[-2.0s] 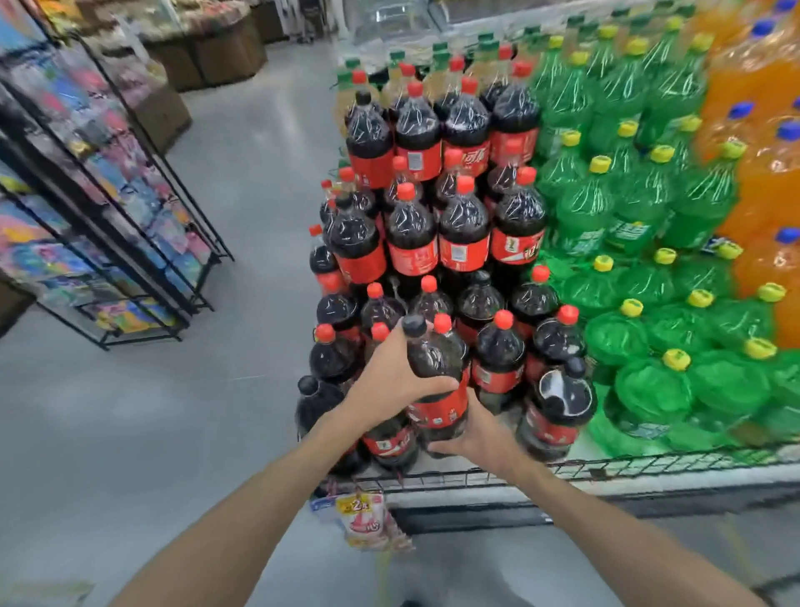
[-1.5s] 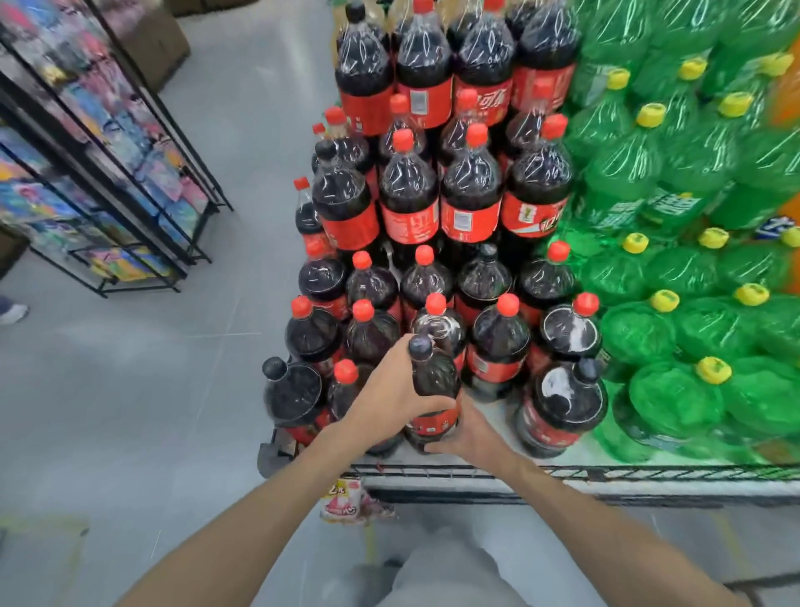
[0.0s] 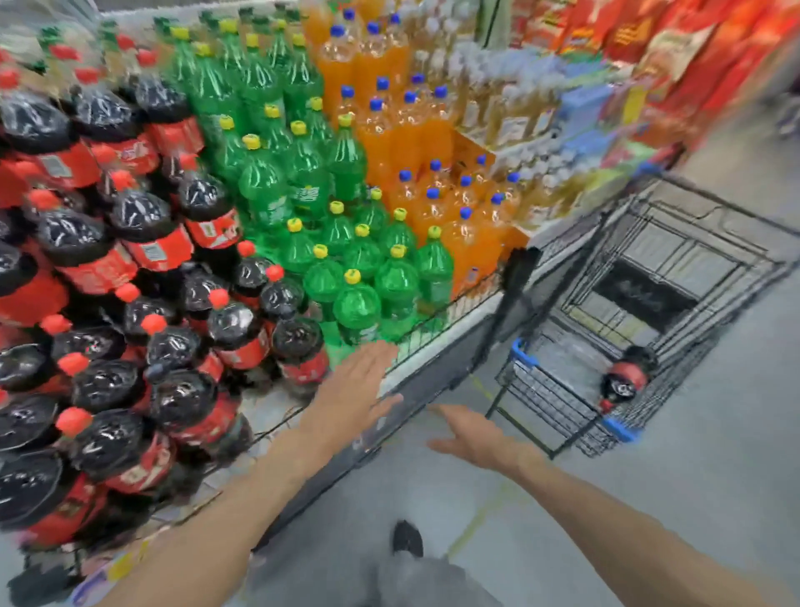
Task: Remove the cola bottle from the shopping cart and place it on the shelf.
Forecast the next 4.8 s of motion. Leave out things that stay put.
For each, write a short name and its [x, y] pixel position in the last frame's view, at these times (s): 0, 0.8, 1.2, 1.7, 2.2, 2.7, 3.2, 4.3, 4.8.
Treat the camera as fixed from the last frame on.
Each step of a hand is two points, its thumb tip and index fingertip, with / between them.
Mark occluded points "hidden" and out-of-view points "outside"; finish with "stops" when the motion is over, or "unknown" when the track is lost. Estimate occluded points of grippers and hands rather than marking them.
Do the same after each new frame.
large cola bottle with red cap: [626, 378] [626, 378] [626, 378] [633, 378] [620, 399] [615, 384] [593, 332] [305, 350] [190, 314]
left hand: [400, 394]/[390, 358] [708, 368]/[680, 322] [675, 341]/[639, 317] [635, 357]/[640, 382] [612, 373]/[616, 391] [610, 350]/[604, 378] [612, 314]/[591, 332] [347, 306]/[267, 289] [191, 282]/[151, 243]
right hand: [426, 440]/[431, 404] [755, 376]/[751, 334] [720, 330]/[705, 299] [668, 351]/[639, 332] [656, 372]/[618, 358] [656, 364]/[622, 351] [645, 318]/[607, 292] [380, 384]/[330, 334] [228, 386]/[222, 325]

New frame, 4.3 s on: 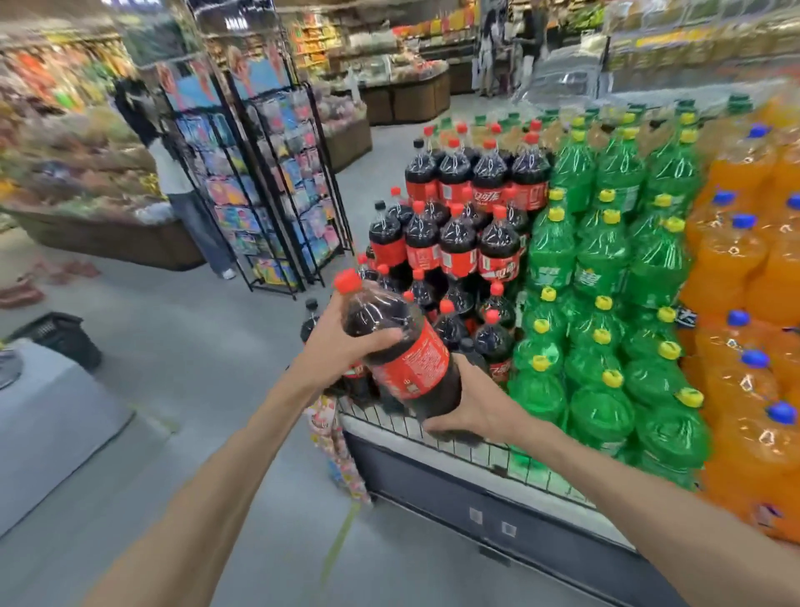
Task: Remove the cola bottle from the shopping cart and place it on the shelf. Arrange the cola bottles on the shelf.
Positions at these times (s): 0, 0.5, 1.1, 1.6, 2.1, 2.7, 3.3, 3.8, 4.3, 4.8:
large cola bottle with red cap: [402, 354] [402, 295] [425, 315] [424, 336] [423, 352] [421, 365] stops
left hand: [401, 333]/[377, 291] [396, 275]/[401, 245] [408, 296]/[430, 271] [409, 322]/[433, 299] [411, 334]/[431, 315] [417, 344]/[431, 339] [396, 303]/[411, 295] [291, 245]/[300, 233] [245, 231]/[251, 213] [292, 199]/[303, 188]
right hand: [428, 427]/[439, 366] [385, 350]/[419, 318] [392, 351]/[444, 343] [394, 366]/[439, 359] [397, 375]/[437, 373] [400, 388]/[434, 393] [400, 351]/[417, 373] [329, 251]/[351, 245] [264, 229]/[283, 209] [306, 203]/[324, 187]

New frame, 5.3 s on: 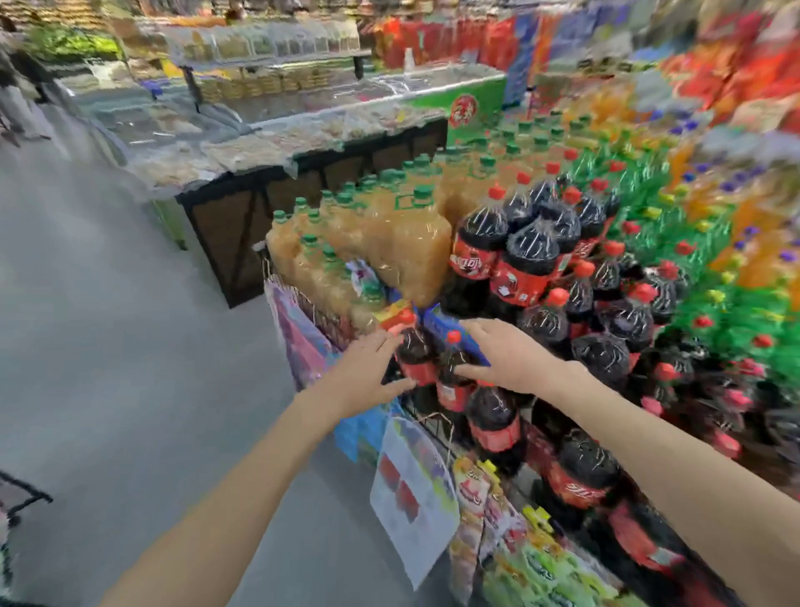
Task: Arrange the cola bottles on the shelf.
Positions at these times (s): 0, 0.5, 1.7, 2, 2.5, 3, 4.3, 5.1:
cola bottle with red cap: [495, 426] [495, 426] [511, 418] [519, 424] [514, 419] stops
cola bottle with red cap: [455, 378] [455, 378] [455, 378] [455, 378] [455, 378] [459, 365] [455, 354] [455, 354]
left hand: [421, 378]/[397, 337] [467, 400]/[485, 356] [518, 398]/[535, 390] [526, 400]/[547, 387] [489, 362]/[512, 348] [458, 354]/[478, 348] [410, 333]/[434, 325] [433, 330]/[443, 322]
right hand: [455, 366]/[467, 326] [504, 411]/[538, 377] [482, 422]/[531, 421] [487, 421]/[537, 426] [481, 407]/[519, 419] [434, 371]/[492, 384] [392, 351]/[439, 353] [405, 345]/[453, 356]

